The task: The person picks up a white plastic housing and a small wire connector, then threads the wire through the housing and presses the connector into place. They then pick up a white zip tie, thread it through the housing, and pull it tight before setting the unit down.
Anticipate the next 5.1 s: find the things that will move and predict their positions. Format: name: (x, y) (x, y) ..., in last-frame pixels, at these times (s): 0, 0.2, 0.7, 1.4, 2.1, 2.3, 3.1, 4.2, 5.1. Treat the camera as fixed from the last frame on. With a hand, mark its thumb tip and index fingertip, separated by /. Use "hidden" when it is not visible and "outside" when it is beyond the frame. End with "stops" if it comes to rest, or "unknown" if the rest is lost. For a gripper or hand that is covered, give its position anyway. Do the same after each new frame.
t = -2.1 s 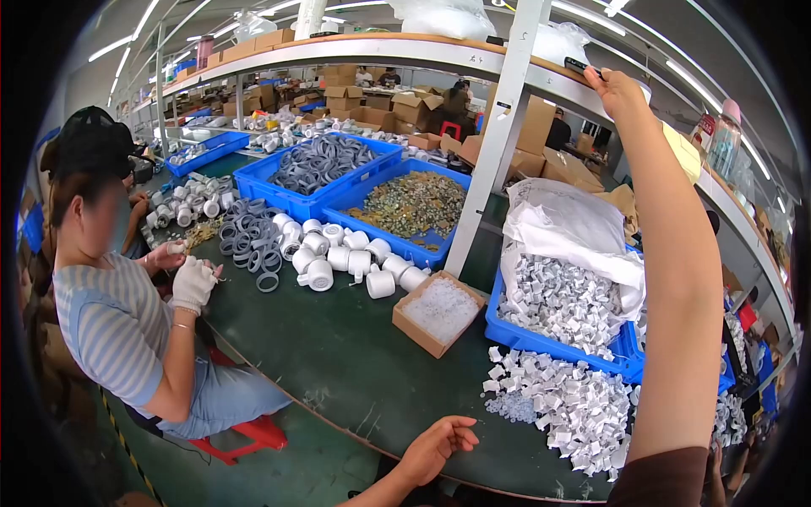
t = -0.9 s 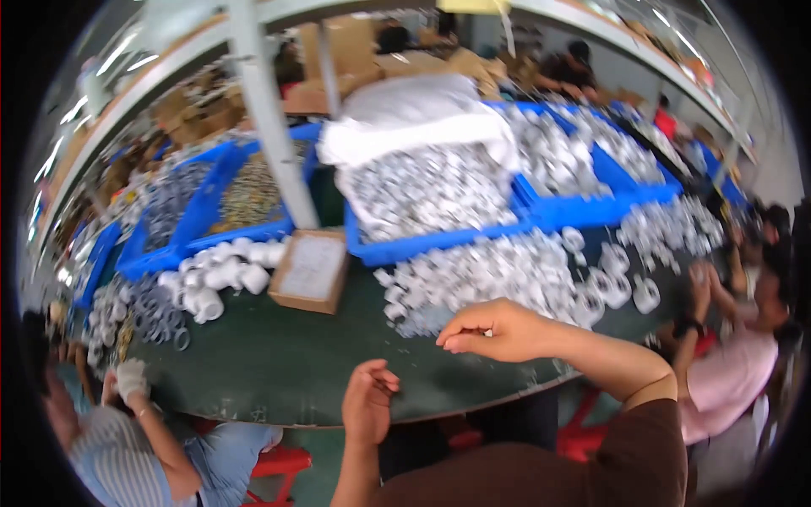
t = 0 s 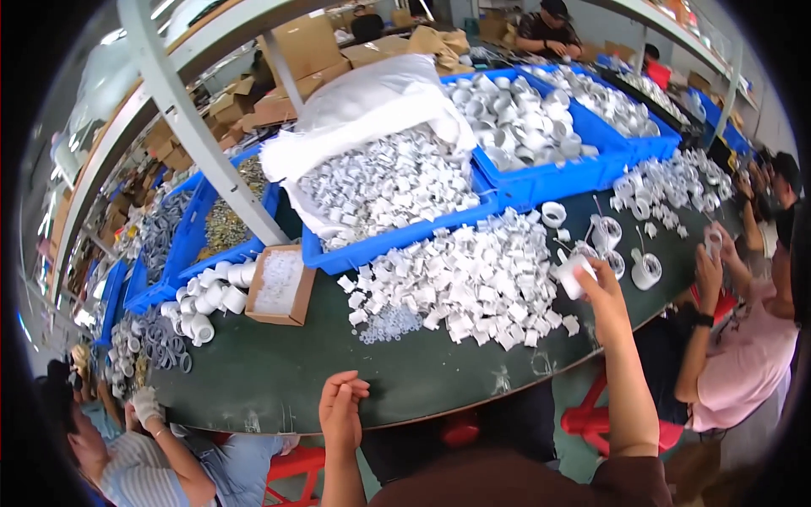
white cylindrical housing with wire: (574, 275) (543, 293) (366, 380) (361, 387) (407, 382) (410, 386) (351, 395) (332, 390) (314, 392)
small white plastic cover clip: (570, 324) (570, 324) (570, 324) (570, 324) (570, 324) (574, 312) (424, 382) (387, 384) (401, 385)
left hand: (343, 385)/(349, 372) (354, 391)/(361, 378) (412, 385)/(391, 356) (404, 377)/(407, 371) (393, 384)/(401, 381) (394, 384)/(402, 381) (387, 383)/(394, 377) (390, 390)/(391, 376) (404, 392)/(397, 376)
right hand: (576, 269)/(582, 260) (546, 303)/(564, 263) (428, 400)/(413, 364) (416, 373)/(413, 367) (573, 325)/(581, 307) (574, 319)/(576, 299) (426, 390)/(418, 367) (411, 382)/(399, 371) (413, 334)/(410, 330)

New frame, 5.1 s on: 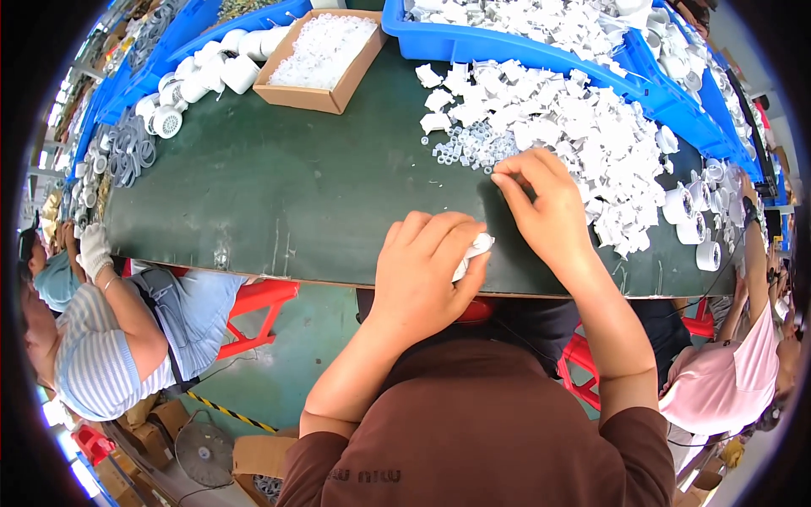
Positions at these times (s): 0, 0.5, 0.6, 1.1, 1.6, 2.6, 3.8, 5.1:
white cylindrical housing with wire: (466, 259) (463, 260) (468, 265) (457, 264) (451, 263) (158, 121) stops
white cylindrical housing with wire: (678, 205) (678, 205) (678, 205) (678, 205) (678, 205) (667, 188) (464, 243) (467, 259)
tiny translucent ring: (494, 171) (507, 216) (501, 234) (478, 243) (479, 241) hidden hidden hidden
left hand: (475, 255)/(480, 231) (474, 264)/(482, 239) (476, 265)/(483, 240) (468, 259)/(470, 236) (468, 254)/(468, 244) (377, 223)/(362, 179) (466, 239)/(467, 222) (473, 253)/(475, 238)
right hand: (505, 180)/(504, 173) (511, 218)/(511, 216) (515, 244)/(504, 228) (487, 249)/(481, 241) (489, 241)/(476, 231) (654, 195)/(679, 181) (494, 237)/(493, 230) (484, 249)/(482, 243)

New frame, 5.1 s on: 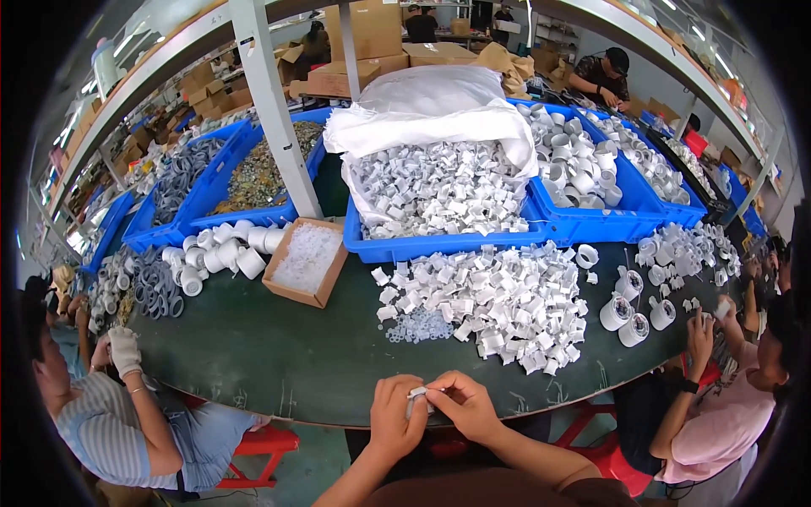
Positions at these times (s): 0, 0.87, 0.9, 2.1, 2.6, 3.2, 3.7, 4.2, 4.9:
white cylindrical housing with wire: (418, 403) (426, 412) (428, 412) (432, 394) (437, 404) (436, 407) (440, 411) (438, 408) (445, 407)
left hand: (421, 398)/(420, 388) (419, 403)/(420, 395) (418, 402)/(421, 395) (405, 388)/(406, 379) (405, 389)/(404, 380) (409, 388)/(413, 382) (422, 394)/(424, 387) stops

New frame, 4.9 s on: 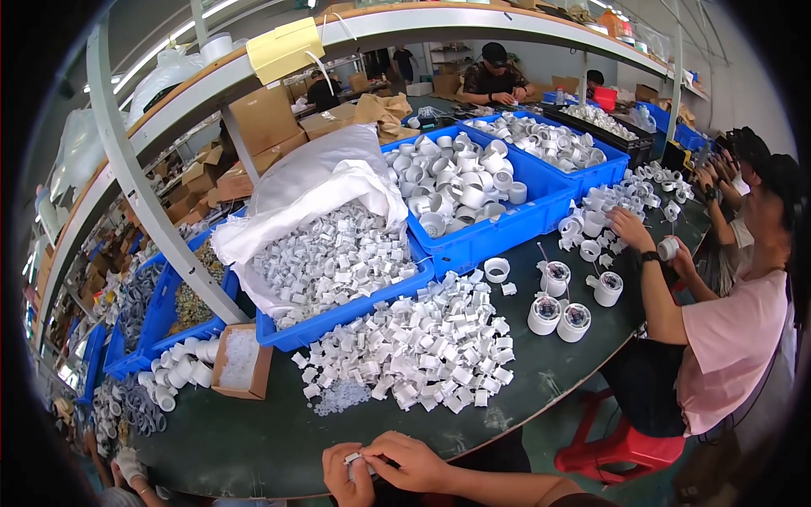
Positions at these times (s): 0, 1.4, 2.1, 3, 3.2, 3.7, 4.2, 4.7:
white cylindrical housing with wire: (360, 466) (375, 459) (393, 436) (377, 465) stops
left hand: (360, 460)/(361, 452) (367, 452)/(372, 443) (385, 441)/(382, 439) (377, 454)/(379, 449) stops
right hand: (371, 460)/(365, 453) (381, 444)/(379, 443) (409, 423)/(405, 425) (466, 404)/(463, 377) (469, 406)/(464, 381) (491, 399)/(490, 373) (494, 389)/(492, 380) (501, 380)/(499, 380)

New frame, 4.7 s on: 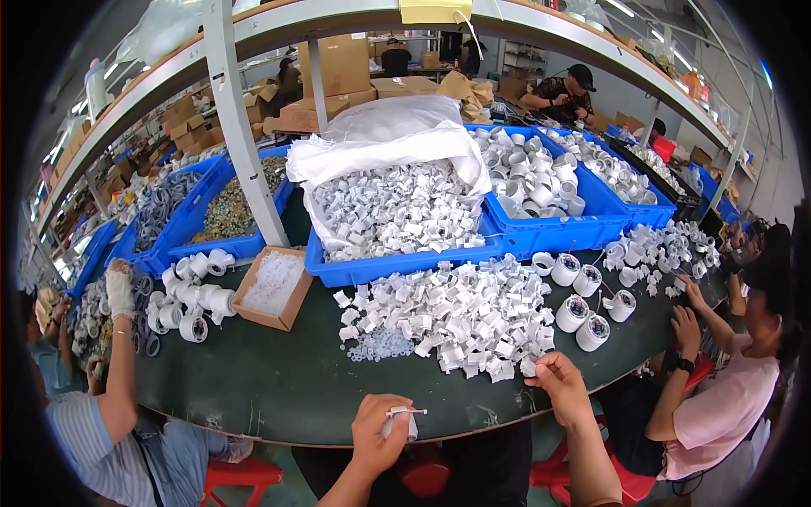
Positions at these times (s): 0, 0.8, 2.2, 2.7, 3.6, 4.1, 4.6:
white cylindrical housing with wire: (400, 426) (410, 441) (395, 425) (398, 423) (395, 425) (400, 417) (398, 413)
small white plastic cover clip: (528, 368) (422, 409) (406, 414) (409, 413) (408, 417) (415, 407) (408, 408)
left hand: (404, 414)/(408, 411) (404, 423)/(415, 421) (398, 414)/(401, 403) (400, 414)/(403, 405) (401, 418)/(400, 409) (400, 409)/(403, 397) (396, 410)/(398, 390)
right hand: (537, 368)/(534, 368) (429, 426)/(423, 421) (412, 425)/(405, 400) (412, 424)/(404, 400) (411, 429)/(404, 404) (418, 423)/(409, 397) (413, 421)/(406, 393)

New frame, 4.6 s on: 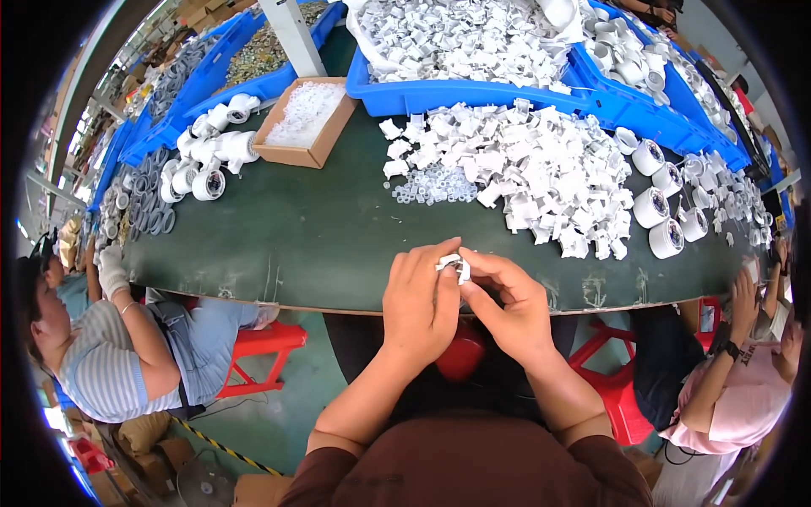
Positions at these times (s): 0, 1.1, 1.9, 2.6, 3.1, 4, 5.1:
white cylindrical housing with wire: (451, 275) (425, 277) (426, 277) (422, 282) (420, 285) (428, 307) (437, 299)
small white plastic cover clip: (464, 270) (424, 266) (424, 266) (418, 271) (414, 274) (435, 294) (453, 287)
left hand: (449, 271)/(456, 245) (420, 269)/(421, 250) (436, 268)/(433, 246) (412, 273)/(399, 244) (409, 282)/(399, 248) (438, 304)/(446, 270) (451, 293)/(452, 273)
right hand: (467, 288)/(464, 251) (434, 284)/(438, 257) (441, 283)/(435, 259) (430, 281)/(422, 266) (433, 274)/(428, 272) (451, 297)/(447, 296) (473, 289)/(471, 286)

